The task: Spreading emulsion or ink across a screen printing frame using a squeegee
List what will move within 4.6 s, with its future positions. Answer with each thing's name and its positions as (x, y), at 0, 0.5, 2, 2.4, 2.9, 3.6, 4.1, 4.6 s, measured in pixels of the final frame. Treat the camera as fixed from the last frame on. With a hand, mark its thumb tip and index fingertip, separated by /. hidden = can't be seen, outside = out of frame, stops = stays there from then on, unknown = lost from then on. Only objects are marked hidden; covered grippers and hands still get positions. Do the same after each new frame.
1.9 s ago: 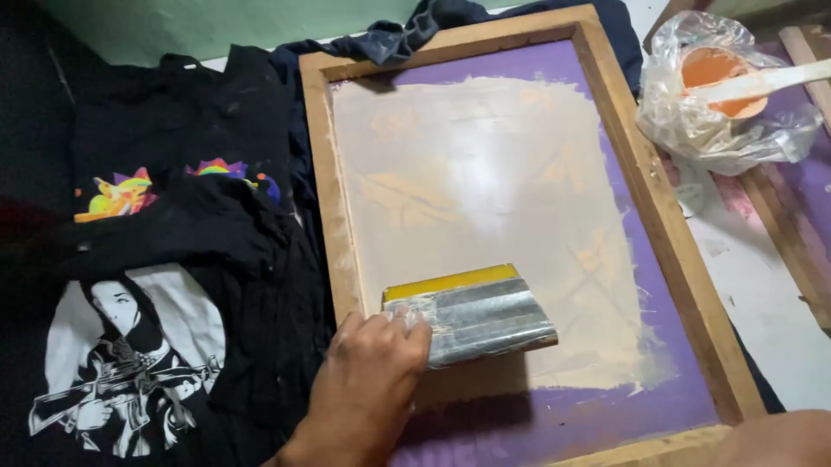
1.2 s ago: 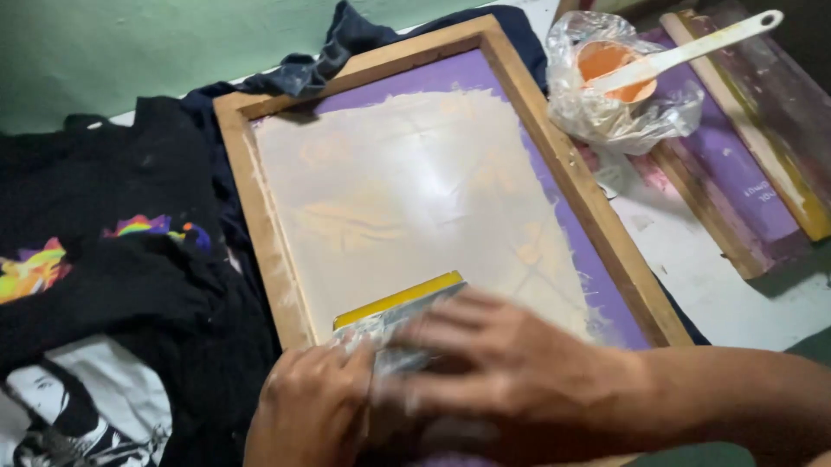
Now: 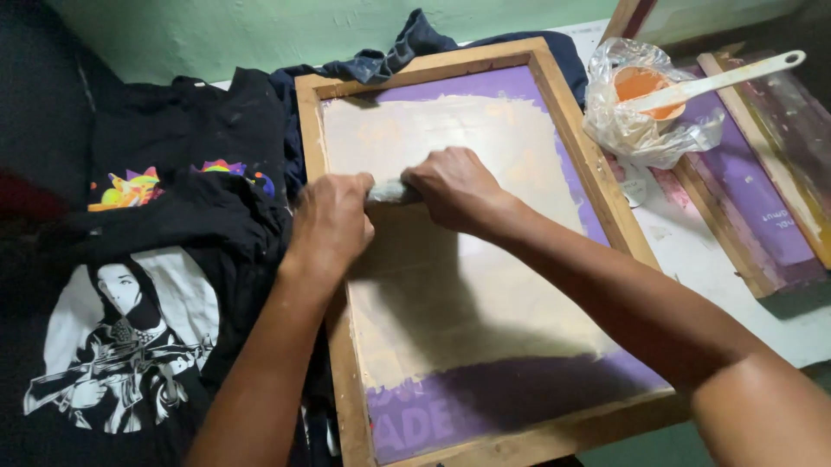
metal squeegee with yellow blade: (391, 192) (382, 153) (424, 311) (376, 124) (423, 309) (429, 202) (405, 114) (443, 270)
left hand: (354, 212)/(366, 204) (345, 172)/(359, 166) (373, 326)/(383, 319) (349, 145)/(359, 135) (406, 321)/(410, 330) (409, 222)/(414, 226) (373, 134)/(383, 128) (413, 275)/(426, 280)
right hand: (432, 193)/(433, 197) (418, 158)/(420, 157) (460, 295)/(454, 295) (396, 143)/(403, 138) (446, 315)/(429, 298) (458, 223)/(433, 192) (427, 128)/(438, 130) (479, 284)/(455, 263)

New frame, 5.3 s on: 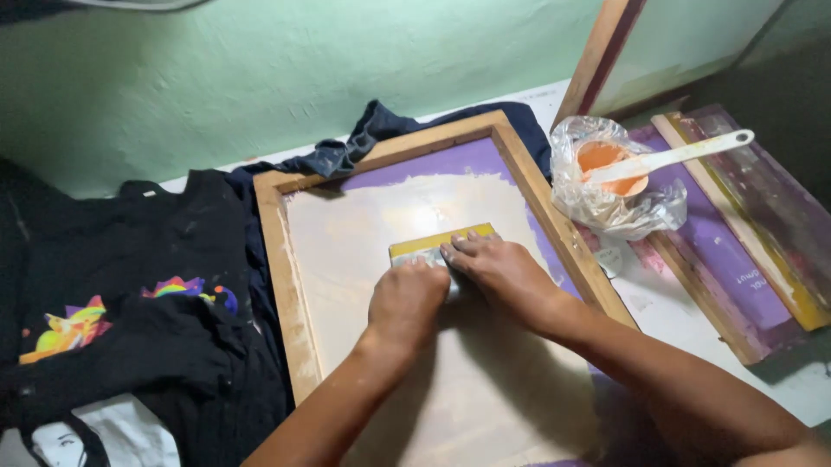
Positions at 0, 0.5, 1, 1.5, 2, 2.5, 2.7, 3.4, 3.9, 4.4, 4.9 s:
metal squeegee with yellow blade: (444, 258) (441, 225) (444, 284) (478, 244) (485, 294) (451, 193) (446, 202) (504, 274) (511, 350) (473, 205) (533, 356)
left hand: (425, 272)/(433, 287) (406, 250)/(418, 238) (413, 294)/(426, 284) (446, 253)/(454, 259) (472, 319)/(479, 331) (426, 204)/(429, 205) (414, 200)/(421, 203) (466, 284)/(474, 282) (506, 386)/(504, 369) (440, 218)/(445, 214) (489, 380)/(499, 373)
right hand: (472, 272)/(450, 259) (473, 237)/(456, 233) (469, 285)/(461, 281) (500, 250)/(481, 244) (524, 313)/(491, 293) (466, 202)/(467, 195) (461, 205)/(464, 197) (528, 282)/(493, 259) (550, 371)/(512, 336) (488, 214)/(483, 206) (560, 358)/(517, 339)

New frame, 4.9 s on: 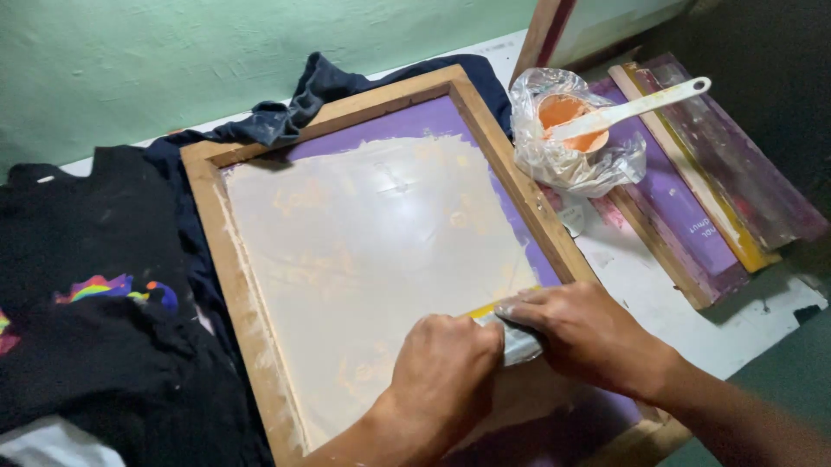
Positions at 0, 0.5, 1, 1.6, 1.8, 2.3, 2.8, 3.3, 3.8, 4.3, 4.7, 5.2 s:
metal squeegee with yellow blade: (512, 335) (344, 258) (393, 369) (368, 328) (403, 398) (295, 203) (342, 323) (282, 205) (377, 390) (402, 362) (391, 335) (387, 330)
left hand: (469, 363)/(479, 355) (305, 305)/(325, 289) (348, 397)/(356, 383) (329, 357)/(344, 351) (364, 436)/(375, 429) (263, 235)/(282, 210) (311, 355)/(315, 322) (251, 221)/(262, 207) (348, 430)/(345, 425) (382, 390)/(382, 366) (367, 365)/(375, 345) (363, 355)/(366, 326)
right hand: (538, 334)/(494, 319) (367, 267)/(339, 246) (430, 357)/(406, 354) (416, 327)/(385, 307) (443, 401)/(408, 385) (330, 213)/(303, 197) (385, 313)/(377, 308) (320, 198)/(321, 192) (419, 401)/(397, 390) (435, 358)/(410, 344) (431, 322)/(404, 312) (415, 320)/(395, 301)

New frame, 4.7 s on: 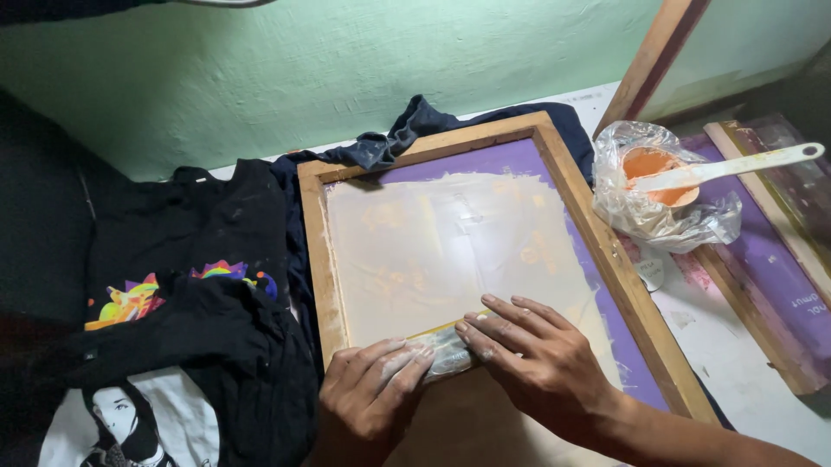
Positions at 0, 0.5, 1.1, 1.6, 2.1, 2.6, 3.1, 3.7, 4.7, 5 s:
metal squeegee with yellow blade: (447, 350) (443, 345) (432, 339) (432, 335) (432, 334) (433, 335) (435, 332) (436, 338) (385, 202) (391, 234)
left hand: (422, 374)/(431, 357) (418, 365)/(424, 338) (406, 359)/(413, 329) (413, 360)/(413, 327) (416, 361)/(412, 327) (420, 361)/(414, 327) (414, 362)/(415, 325) (406, 372)/(415, 328) (353, 225)/(364, 204) (359, 247)/(370, 241)
right hand: (485, 345)/(461, 331) (470, 341)/(453, 320) (465, 336)/(445, 313) (464, 336)/(445, 310) (463, 335)/(444, 309) (464, 336)/(445, 309) (464, 334)/(447, 309) (462, 338)/(445, 311) (413, 215)/(414, 200) (423, 242)/(431, 238)

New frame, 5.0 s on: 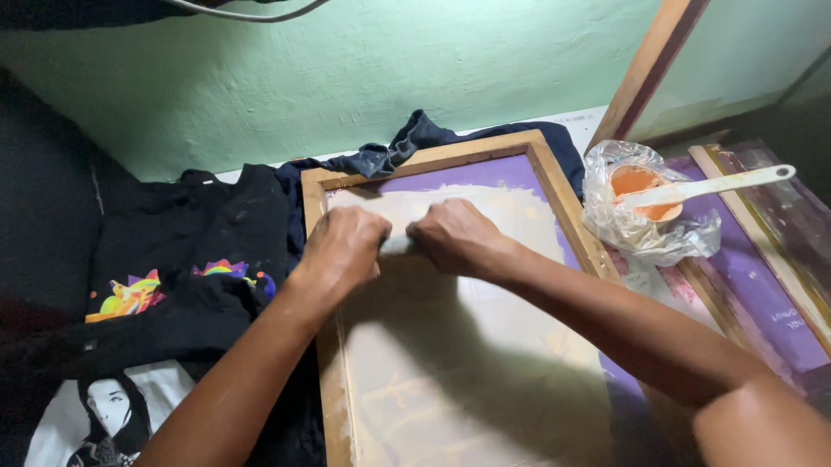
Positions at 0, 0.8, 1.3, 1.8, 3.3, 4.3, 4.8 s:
metal squeegee with yellow blade: (399, 241) (384, 217) (442, 361) (460, 242) (478, 227) (504, 265) (494, 263)
left hand: (368, 253)/(378, 247) (348, 233)/(362, 220) (400, 370)/(413, 362) (430, 233)/(435, 244) (446, 243)/(445, 236) (466, 283)/(470, 280) (466, 280)/(472, 283)
right hand: (429, 251)/(437, 247) (418, 217)/(419, 218) (476, 353)/(467, 350) (484, 248)/(486, 243) (496, 237)/(503, 231) (533, 265)/(517, 269) (516, 269)/(497, 262)

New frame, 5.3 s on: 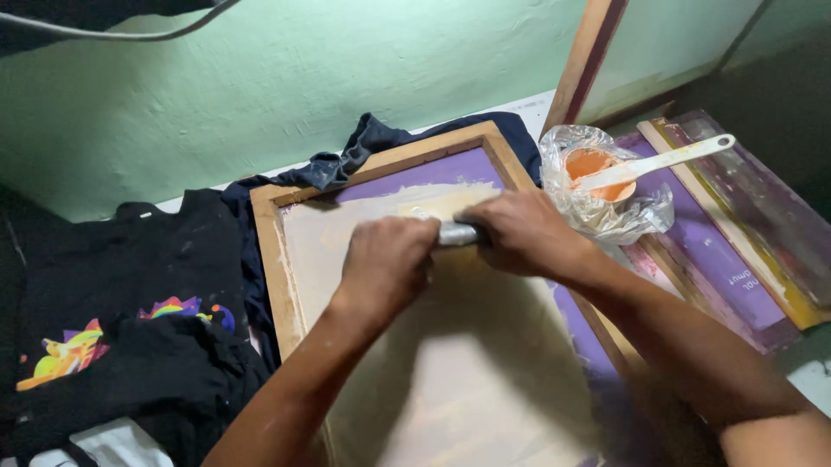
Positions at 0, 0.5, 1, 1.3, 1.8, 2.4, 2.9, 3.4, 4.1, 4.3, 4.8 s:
metal squeegee with yellow blade: (457, 235) (465, 292) (459, 270) (406, 206) (475, 392) (350, 255) (390, 370) (339, 254) (388, 274) (366, 205) (447, 428)
left hand: (422, 252)/(425, 250) (430, 311)/(435, 301) (428, 298)/(426, 290) (387, 227)/(386, 213) (447, 412)/(451, 402) (319, 289)/(321, 274) (359, 402)/(351, 382) (317, 290)/(320, 270) (353, 302)/(357, 293) (329, 226)/(338, 215) (416, 429)/(418, 435)
right hand: (482, 252)/(477, 238) (488, 300)/(487, 287) (487, 274)/(484, 274) (429, 218)/(437, 202) (508, 385)/(490, 373) (371, 247)/(366, 238) (436, 351)/(422, 348) (385, 260)/(383, 255) (424, 267)/(414, 267) (400, 207)/(400, 206) (472, 441)/(463, 398)

